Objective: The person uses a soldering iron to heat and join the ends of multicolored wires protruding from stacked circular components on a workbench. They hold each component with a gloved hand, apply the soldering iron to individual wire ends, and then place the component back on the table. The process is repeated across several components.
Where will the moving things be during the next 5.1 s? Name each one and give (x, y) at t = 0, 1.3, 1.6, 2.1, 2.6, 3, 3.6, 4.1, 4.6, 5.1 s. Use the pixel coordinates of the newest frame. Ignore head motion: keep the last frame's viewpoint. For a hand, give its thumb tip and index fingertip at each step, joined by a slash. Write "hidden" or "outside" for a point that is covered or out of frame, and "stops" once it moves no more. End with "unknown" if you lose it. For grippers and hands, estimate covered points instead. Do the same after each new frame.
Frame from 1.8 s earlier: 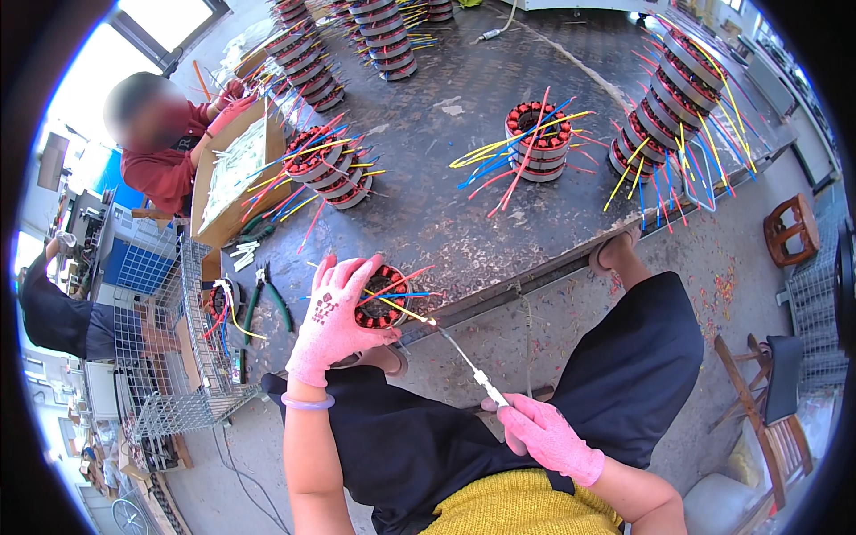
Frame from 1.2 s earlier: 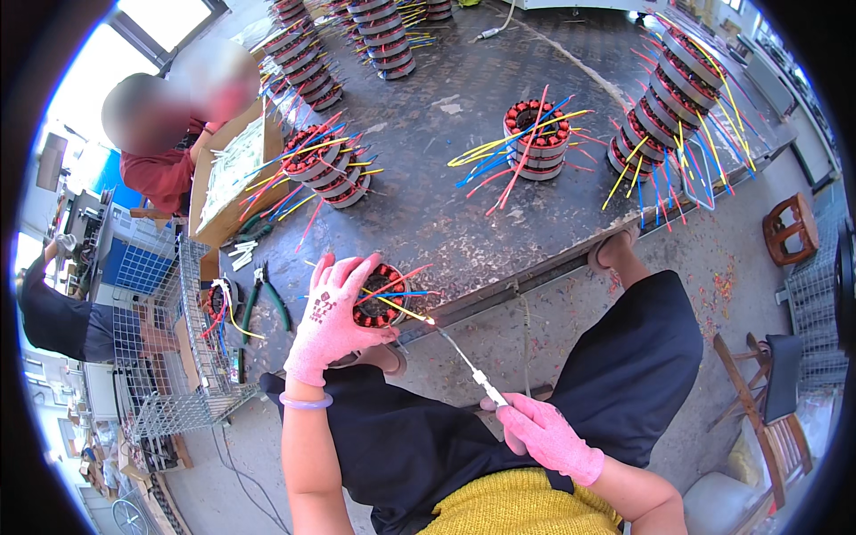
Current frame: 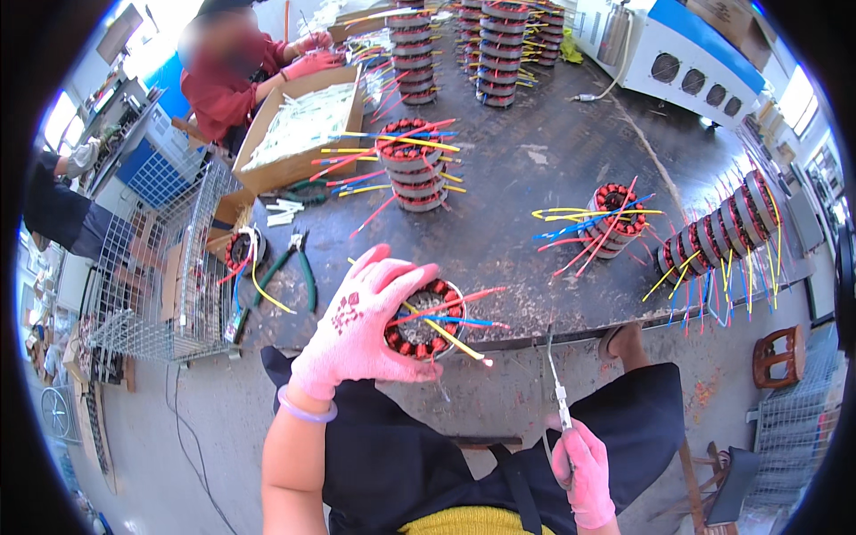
white-handled soldering torch: (562, 399) (509, 409) stops
left hand: (434, 369)/(434, 269) (417, 354)/(441, 281) stops
right hand: (570, 429)/(549, 424) (520, 444)/(502, 434) stops

